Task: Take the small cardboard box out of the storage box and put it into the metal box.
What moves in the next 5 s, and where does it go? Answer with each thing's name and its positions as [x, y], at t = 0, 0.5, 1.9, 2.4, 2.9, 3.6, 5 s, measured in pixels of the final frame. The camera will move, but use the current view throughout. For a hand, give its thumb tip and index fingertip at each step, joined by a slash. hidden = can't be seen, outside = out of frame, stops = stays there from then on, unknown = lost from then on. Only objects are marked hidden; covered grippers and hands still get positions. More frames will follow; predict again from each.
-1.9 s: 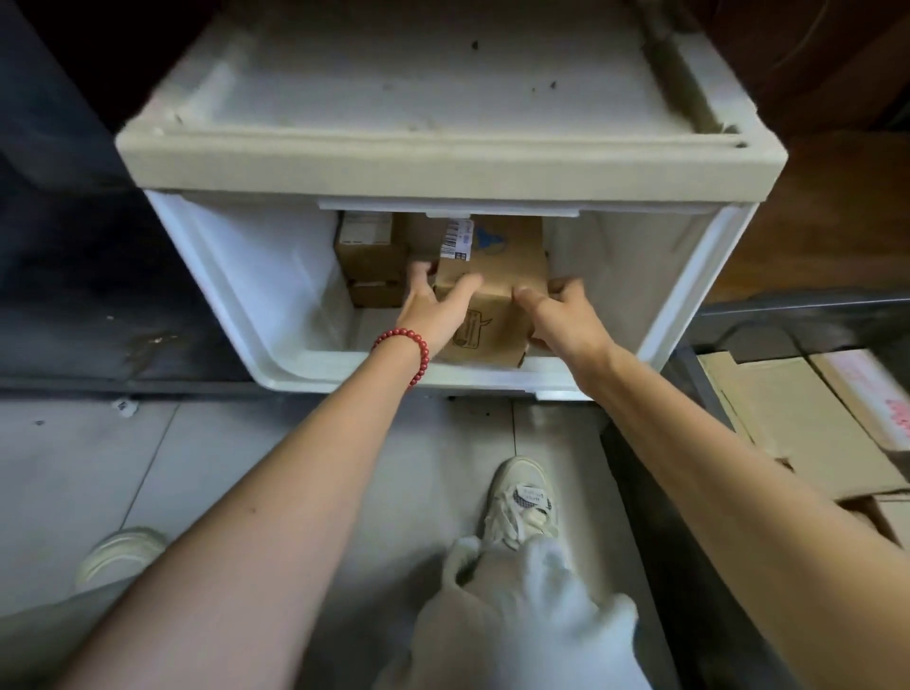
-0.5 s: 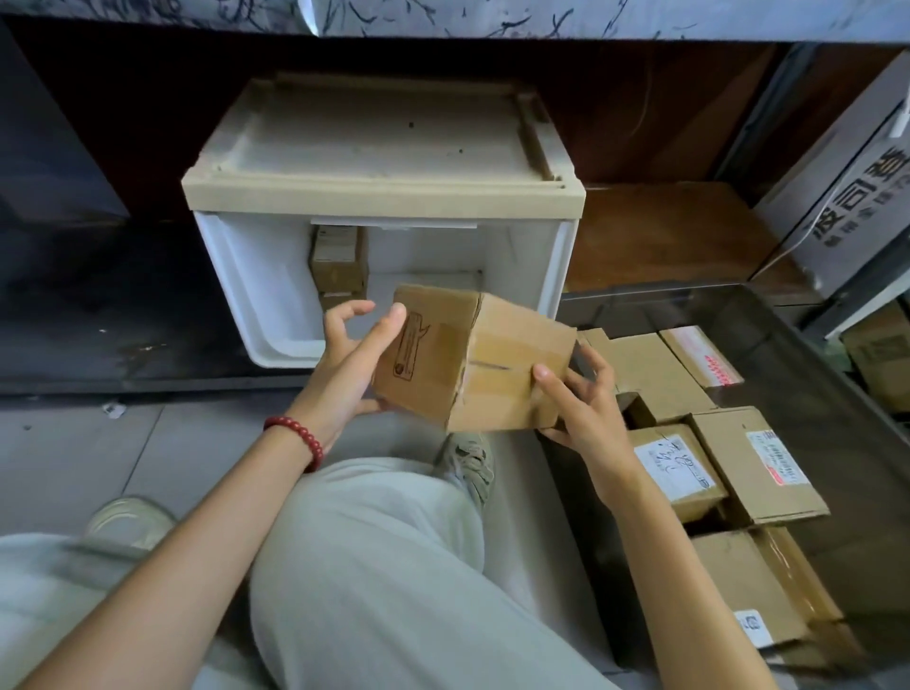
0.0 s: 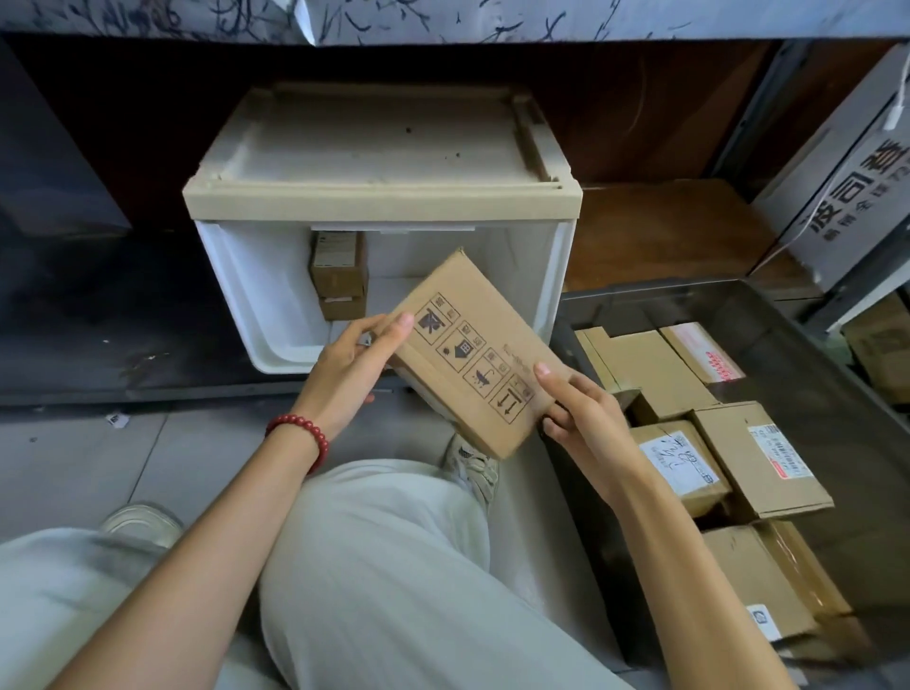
cardboard box with printed handling symbols: [466, 353] [491, 343] [857, 444] [900, 509] [836, 556] [854, 548] [816, 567]
left hand: [407, 308]/[405, 318] [427, 324]/[416, 323] [869, 379]/[814, 357] outside/[878, 382] [873, 521]/[834, 474] [825, 556]/[854, 483] [774, 437]/[745, 404]
right hand: [536, 371]/[528, 364] [569, 343]/[567, 350] outside outside outside outside outside

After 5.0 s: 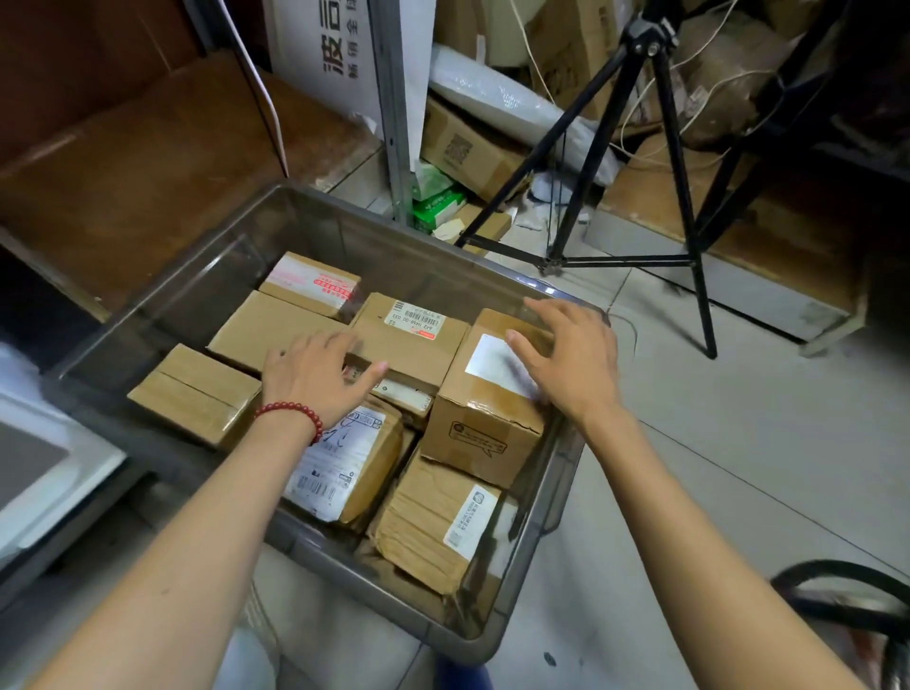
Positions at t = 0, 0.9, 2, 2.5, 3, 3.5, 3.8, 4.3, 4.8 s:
left hand: [385, 356]/[358, 329] outside outside outside outside outside outside outside outside
right hand: [511, 327]/[528, 294] outside outside outside outside outside outside outside outside

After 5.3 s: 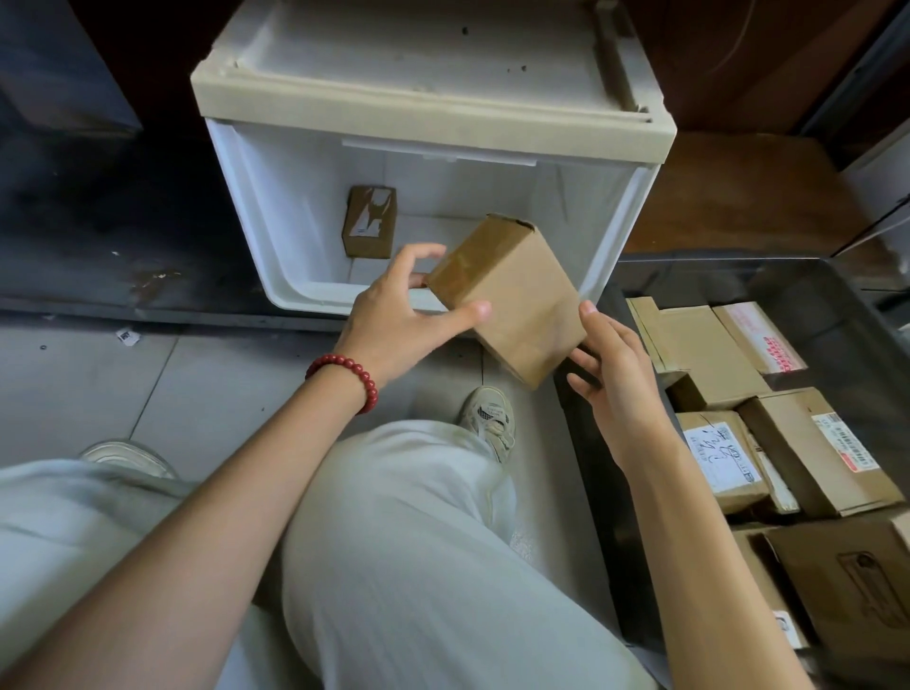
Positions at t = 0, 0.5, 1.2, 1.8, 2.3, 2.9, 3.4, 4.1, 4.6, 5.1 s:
small cardboard box with large white label: [512, 299] [512, 295] [731, 300] [790, 419] [736, 425] [726, 424] stops
slim cardboard box with torn label and shipping label: [370, 222] [370, 222] [370, 222] [370, 222] [370, 222] [370, 222] [370, 222] [370, 222] [396, 221] [428, 238]
left hand: [490, 303]/[452, 250] [481, 274]/[458, 260] [684, 259]/[668, 233] [800, 380]/[753, 343] [732, 399]/[711, 354] [507, 331]/[484, 288] [376, 296]/[356, 250] [397, 247]/[376, 212] [407, 238]/[376, 211] [418, 256]/[398, 208]
right hand: [581, 302]/[579, 307] [566, 313]/[579, 293] [775, 304]/[772, 315] [848, 439]/[861, 432] [742, 439]/[767, 421] [605, 356]/[630, 315] [460, 286]/[474, 251] [426, 245]/[431, 216] [421, 242]/[430, 215] [454, 246]/[486, 224]

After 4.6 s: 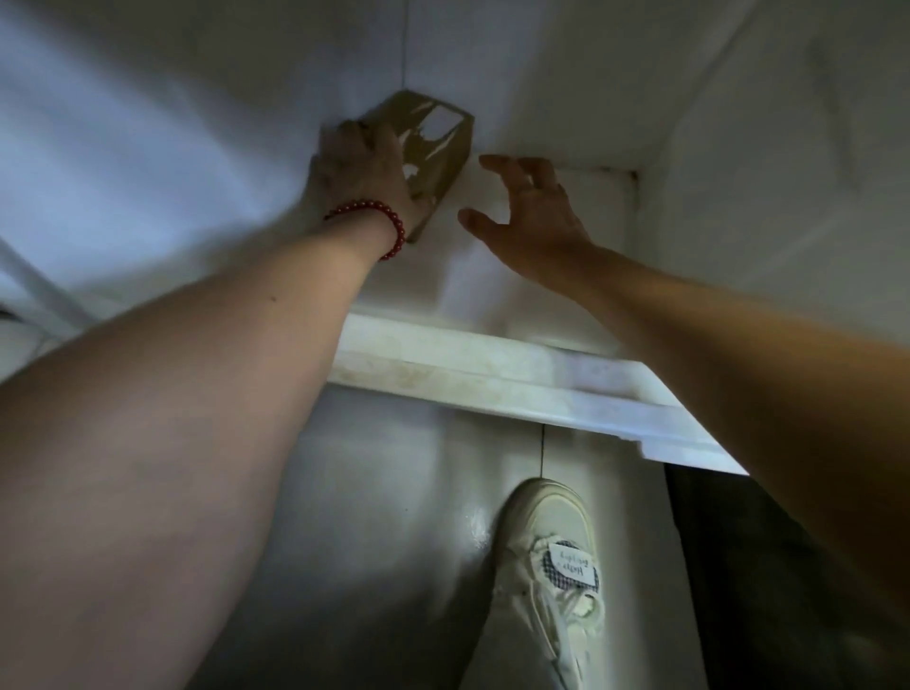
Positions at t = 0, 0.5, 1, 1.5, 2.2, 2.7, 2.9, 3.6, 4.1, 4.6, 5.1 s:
slim cardboard box with torn label and shipping label: [419, 156] [481, 202] hidden hidden hidden hidden hidden hidden hidden hidden hidden
left hand: [437, 194]/[381, 132] [455, 248]/[419, 128] unknown
right hand: [462, 205]/[485, 150] [537, 230]/[608, 181] unknown

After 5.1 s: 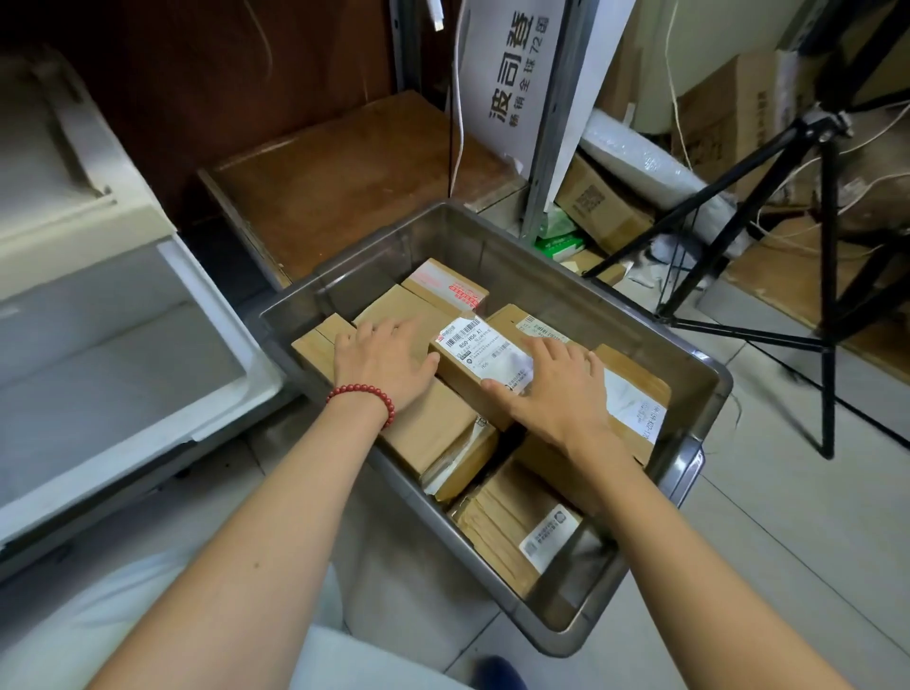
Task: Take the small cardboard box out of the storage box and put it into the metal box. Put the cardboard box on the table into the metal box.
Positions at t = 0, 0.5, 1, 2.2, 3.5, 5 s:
left hand: [436, 345]/[419, 309] [265, 397]/[234, 349] outside unknown
right hand: [486, 374]/[523, 335] [353, 389]/[382, 327] outside unknown

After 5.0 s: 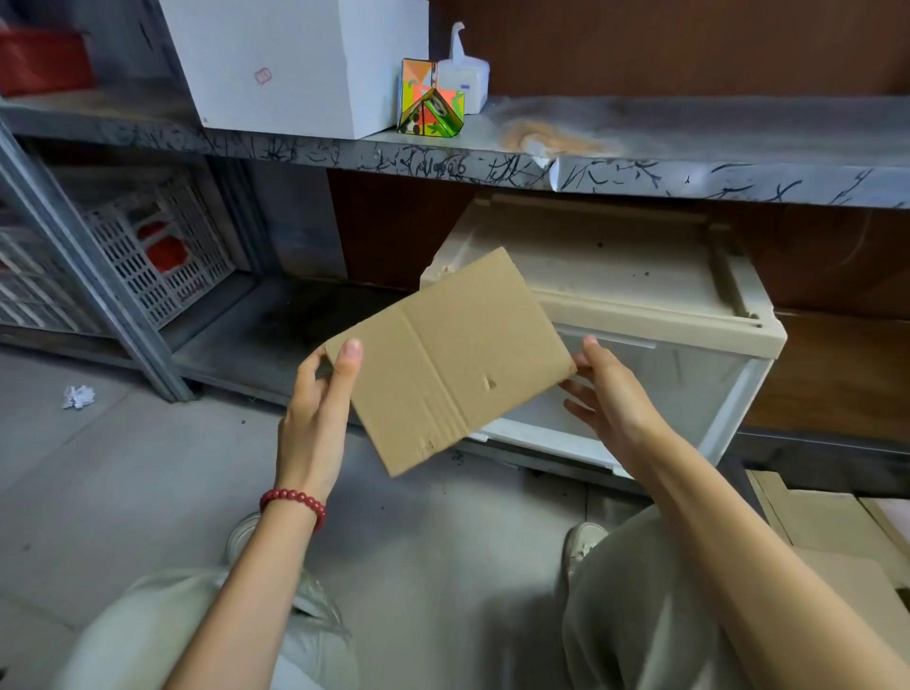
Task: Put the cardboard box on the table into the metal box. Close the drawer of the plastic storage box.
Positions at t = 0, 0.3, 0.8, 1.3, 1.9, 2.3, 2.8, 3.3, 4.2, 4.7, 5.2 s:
wide taped cardboard box with Chinese sticker: [448, 360] [471, 360] [636, 375] outside outside outside outside stops
left hand: [346, 348]/[340, 334] [380, 351]/[362, 330] [589, 372]/[532, 327] outside/[852, 388] outside outside/[878, 475] [908, 532]/[868, 477] [836, 505]/[808, 455] [540, 371]/[537, 334] [540, 334]/[541, 314] [528, 322]/[536, 311]
right hand: [582, 341]/[558, 362] [564, 333]/[558, 340] [787, 332]/[751, 335] outside outside outside outside outside [615, 370]/[625, 336] [623, 355]/[625, 329] [638, 340]/[640, 326]

